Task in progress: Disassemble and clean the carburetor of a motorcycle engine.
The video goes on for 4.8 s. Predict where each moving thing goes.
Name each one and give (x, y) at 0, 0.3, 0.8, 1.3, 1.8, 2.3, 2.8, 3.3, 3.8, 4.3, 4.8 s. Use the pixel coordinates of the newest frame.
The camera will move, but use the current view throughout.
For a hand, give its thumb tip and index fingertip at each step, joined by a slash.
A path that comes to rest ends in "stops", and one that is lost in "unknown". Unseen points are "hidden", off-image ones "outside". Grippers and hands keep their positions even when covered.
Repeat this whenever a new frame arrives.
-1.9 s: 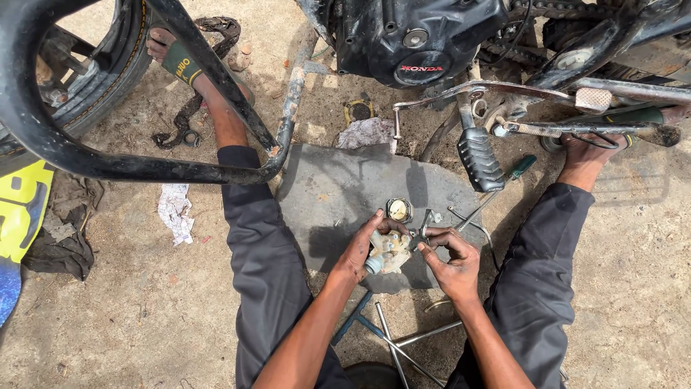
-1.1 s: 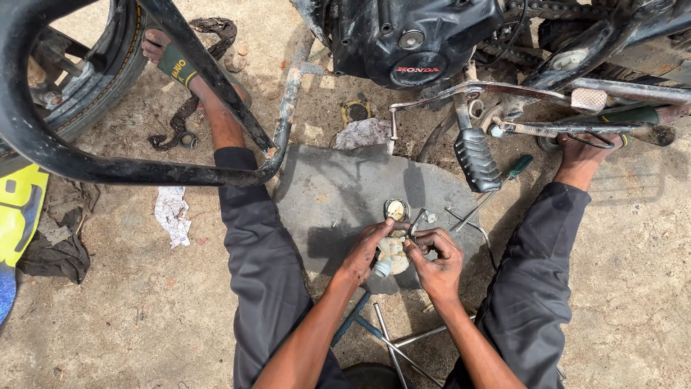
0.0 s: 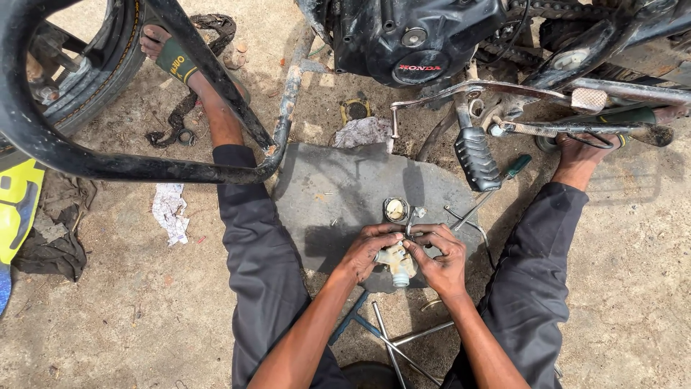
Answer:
metal carburetor body: (396, 260) (388, 243) (382, 232) (382, 229) (381, 229) (380, 231) (385, 232) (387, 235) (385, 235) (379, 235) (380, 241)
curved metal choke lever: (410, 224) (404, 240) (395, 243) (391, 247) (392, 247) (390, 249) (397, 249) (394, 249) (389, 248) stops
left hand: (399, 238)/(407, 231) (391, 228)/(393, 219) (382, 218)/(386, 208) (383, 219)/(387, 208) (386, 221)/(386, 206) (385, 223)/(386, 208) (392, 229)/(394, 211) (392, 229)/(395, 214) (382, 219)/(388, 211) (372, 214)/(381, 208) (373, 219)/(386, 216)
right hand: (406, 245)/(413, 242) (407, 261)/(416, 261) (403, 264)/(404, 253) (401, 269)/(402, 261) (405, 265)/(407, 259) (400, 274)/(399, 265) (419, 267)/(407, 251) (389, 268)/(400, 238) (388, 269)/(397, 239) (392, 273)/(398, 256) (401, 272)/(409, 249)

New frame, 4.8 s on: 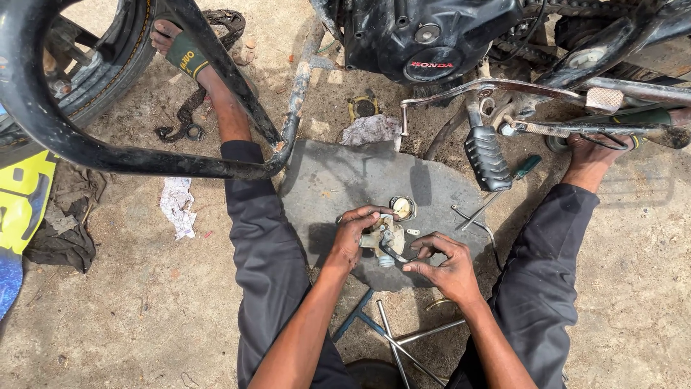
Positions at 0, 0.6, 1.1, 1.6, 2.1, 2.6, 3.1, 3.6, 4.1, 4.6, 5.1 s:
curved metal choke lever: (390, 250) (379, 251) (380, 251) (375, 250) (381, 251) (380, 253) (375, 252) (375, 251) (392, 258) (417, 247) (430, 222)
left hand: (378, 217)/(391, 214) (376, 215)/(390, 215) (372, 211)/(391, 218) (375, 211)/(391, 217) (371, 207)/(387, 216) (372, 208)/(390, 218) (374, 209)/(391, 219) (370, 206)/(388, 218) (388, 218)/(388, 227) (391, 219)/(392, 229) (391, 220)/(394, 227)
right hand: (406, 270)/(414, 248) (383, 271)/(399, 227) (399, 267)/(402, 235) (382, 285)/(397, 229) (398, 265)/(400, 233) (395, 271)/(399, 233) (383, 282)/(397, 229) (403, 261)/(402, 232) (395, 260)/(397, 237) (415, 249)/(417, 233) (440, 228)/(450, 223)

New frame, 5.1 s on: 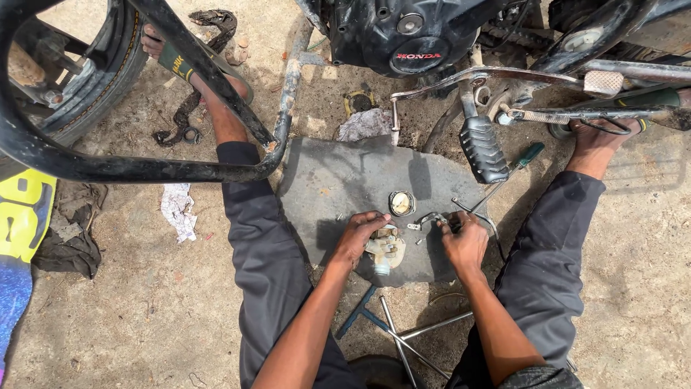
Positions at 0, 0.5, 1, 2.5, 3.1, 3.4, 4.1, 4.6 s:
metal carburetor body: (384, 250) (384, 252) (387, 253) (397, 235) (399, 240) (359, 215) (365, 222) (359, 209)
left hand: (388, 217)/(392, 224) (389, 219)/(392, 227) (388, 216)/(394, 227) (374, 207)/(398, 214) (392, 220)/(404, 221) (351, 199)/(361, 197) (349, 199)/(362, 204) (342, 194)/(352, 191)
right hand: (440, 223)/(450, 218) (396, 245)/(397, 230) (401, 243)/(398, 228) (414, 233)/(409, 231) (417, 228)/(415, 245) (442, 218)/(440, 216) (492, 252)/(495, 241) (409, 172)/(410, 169)

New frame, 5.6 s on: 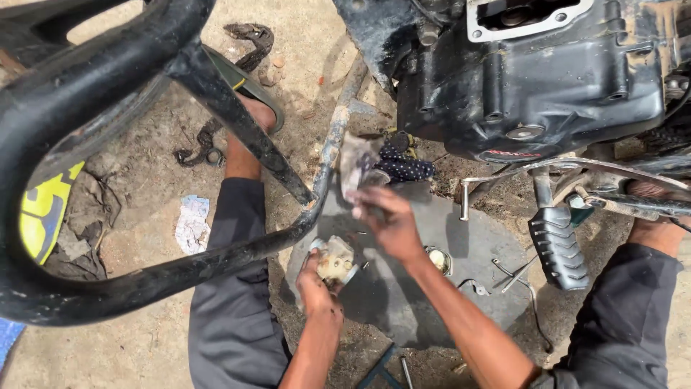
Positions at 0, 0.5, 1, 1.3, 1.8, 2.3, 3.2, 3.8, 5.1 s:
metal carburetor body: (335, 261) (320, 263) (304, 264) (379, 282) (405, 292) (406, 293) (402, 299) (402, 300) (403, 309)
white and navy polka-dot rag: (373, 168) (293, 303) (349, 381) (408, 365) (419, 376) (414, 360) (409, 365) (404, 377) outside
left hand: (322, 257)/(326, 250) (276, 259)/(292, 248) (281, 260)/(285, 250) (359, 269)/(363, 260) (390, 280)/(403, 280) (395, 282)/(394, 276) (399, 278)/(401, 277) (395, 277)/(392, 277) (400, 278)/(406, 290)
right hand: (352, 214)/(346, 197) (299, 353)/(301, 347) outside (450, 359)/(456, 354) (453, 336)/(446, 325) (435, 318)/(436, 304) (422, 311)/(421, 301) (425, 324)/(422, 314) (427, 343)/(422, 330)

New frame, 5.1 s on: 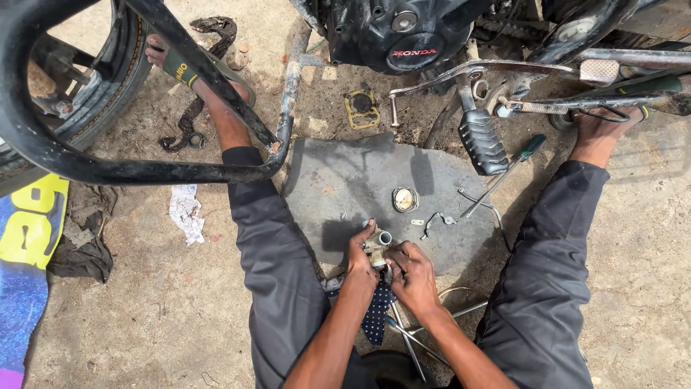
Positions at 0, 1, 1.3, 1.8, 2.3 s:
metal carburetor body: (376, 247) (405, 273) (414, 297) (426, 327) (445, 338)
white and navy polka-dot rag: (377, 299) (452, 325) (451, 332) (466, 333) (478, 354)
left hand: (371, 219)/(377, 230) (378, 265)/(410, 214) (395, 299)/(423, 222) (387, 327)/(423, 245) outside/(438, 262)
right hand: (391, 263)/(385, 252) (472, 264)/(487, 256) (444, 280)/(460, 267) (442, 302)/(461, 290) (480, 317)/(470, 310)

